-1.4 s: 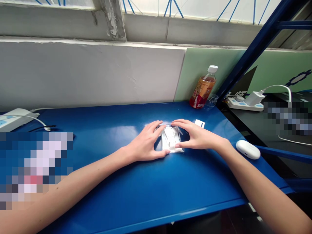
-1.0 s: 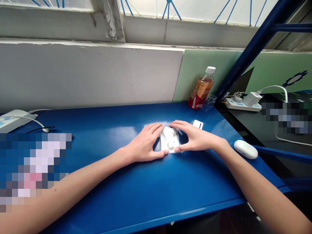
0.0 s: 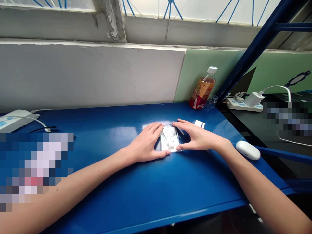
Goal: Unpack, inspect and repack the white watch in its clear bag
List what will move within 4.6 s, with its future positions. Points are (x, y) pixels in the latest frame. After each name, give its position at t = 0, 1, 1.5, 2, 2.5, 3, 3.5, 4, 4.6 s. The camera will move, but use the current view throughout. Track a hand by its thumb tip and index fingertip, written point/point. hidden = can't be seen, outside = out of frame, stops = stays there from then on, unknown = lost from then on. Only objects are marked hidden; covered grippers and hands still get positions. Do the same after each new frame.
right hand: (177, 151)/(171, 125) (175, 150)/(171, 123) (177, 147)/(172, 119) (175, 149)/(170, 123) (174, 145)/(170, 124) (173, 145)/(170, 124) (171, 146)/(170, 124) (173, 146)/(170, 124) (175, 147)/(170, 125)

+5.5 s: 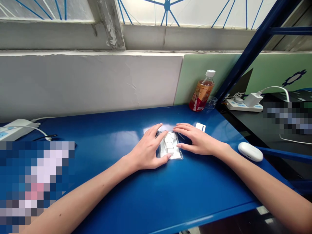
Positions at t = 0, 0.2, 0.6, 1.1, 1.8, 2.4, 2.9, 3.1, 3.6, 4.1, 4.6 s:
clear plastic bag with white paper insert: (171, 145) (168, 143) (168, 141) (167, 139) (166, 139) (167, 139) (167, 139) (167, 139) (167, 139) (167, 136) (170, 140)
left hand: (169, 155)/(169, 133) (164, 147)/(166, 131) (162, 138)/(164, 131) (163, 154)/(161, 133) (163, 154)/(160, 132) (163, 153)/(161, 132) (163, 153)/(161, 132) (163, 153)/(160, 132) (162, 154)/(161, 129) (161, 145)/(160, 130) (158, 148)/(161, 127)
right hand: (178, 147)/(171, 132) (178, 141)/(173, 133) (178, 146)/(173, 137) (178, 150)/(172, 132) (178, 149)/(174, 129) (179, 150)/(174, 129) (180, 152)/(175, 130) (180, 152)/(174, 130) (180, 151)/(174, 130) (180, 145)/(172, 135) (183, 132)/(179, 131)

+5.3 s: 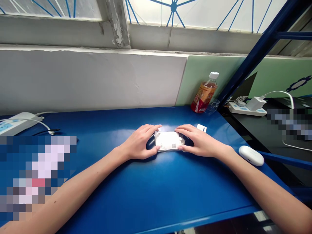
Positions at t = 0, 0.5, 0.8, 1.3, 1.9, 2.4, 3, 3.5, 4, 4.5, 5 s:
left hand: (158, 147)/(163, 127) (161, 152)/(162, 134) (161, 152)/(163, 134) (161, 152)/(163, 133) (161, 151)/(162, 133) (161, 152)/(162, 133) (162, 152)/(164, 133) (163, 153)/(164, 135) (161, 152)/(164, 135) (159, 150)/(162, 134) (161, 149)/(162, 129)
right hand: (179, 148)/(175, 132) (178, 152)/(174, 132) (178, 151)/(174, 132) (179, 147)/(175, 133) (182, 142)/(180, 136) (182, 139)/(176, 132) (181, 137)/(176, 135) (182, 137)/(178, 139) (183, 137)/(177, 138) (185, 135)/(176, 129) (179, 138)/(176, 137)

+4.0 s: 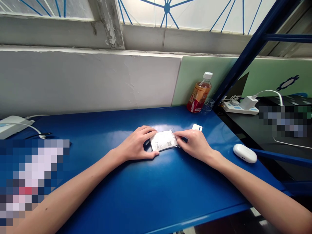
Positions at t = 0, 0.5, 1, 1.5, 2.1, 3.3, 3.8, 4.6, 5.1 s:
white wristwatch: hidden hidden hidden hidden hidden (176, 138) (181, 138) (185, 123) (201, 120)
left hand: (158, 154)/(160, 136) (155, 152)/(158, 135) (157, 151)/(158, 130) (156, 149)/(159, 132) stops
right hand: (179, 138)/(173, 139) (181, 135)/(172, 129) (175, 139)/(172, 137) (174, 141)/(171, 139) (172, 143)/(169, 139) (173, 145)/(169, 136) (179, 146)/(176, 138) (187, 123)/(184, 120) (204, 108)/(201, 118)

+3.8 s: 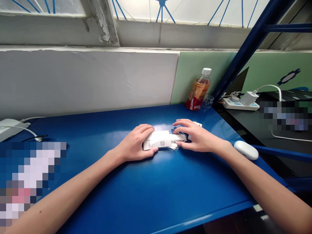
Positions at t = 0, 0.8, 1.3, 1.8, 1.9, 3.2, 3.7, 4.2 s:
white wristwatch: (180, 137) (184, 121) (200, 118) (195, 118) (195, 120) (158, 119) stops
left hand: (156, 150)/(157, 132) (155, 149)/(156, 132) (157, 150)/(157, 134) (157, 146)/(159, 127) (160, 144)/(162, 129) (168, 133)/(175, 145) (168, 133)/(175, 143) (164, 135)/(175, 143)
right hand: (178, 145)/(175, 137) (186, 121)/(183, 118) (203, 105)/(200, 115) (198, 109)/(191, 115) (196, 111)/(188, 117) (153, 109)/(138, 116) (153, 109)/(140, 114) (154, 107)/(138, 117)

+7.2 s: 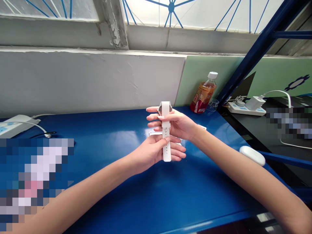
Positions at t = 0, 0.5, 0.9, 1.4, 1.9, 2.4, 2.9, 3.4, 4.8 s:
white wristwatch: (166, 114) (165, 116) (165, 117) (164, 114) (168, 117) (165, 114) (165, 115) (166, 114) (172, 106)
left hand: (178, 136)/(181, 143) (176, 138)/(181, 143) (173, 139)/(181, 143) (176, 134)/(177, 140) (182, 141)/(186, 149) (174, 129)/(179, 142) (172, 131)/(180, 143) (172, 131)/(179, 142) (169, 125)/(175, 127)
right hand: (159, 119)/(149, 110) (158, 113)/(149, 112) (159, 112)/(148, 110) (165, 102)/(151, 107) (159, 106)/(157, 115) (159, 111)/(146, 112) (156, 120)/(148, 116) (157, 118)/(148, 115) (175, 89)/(151, 104)

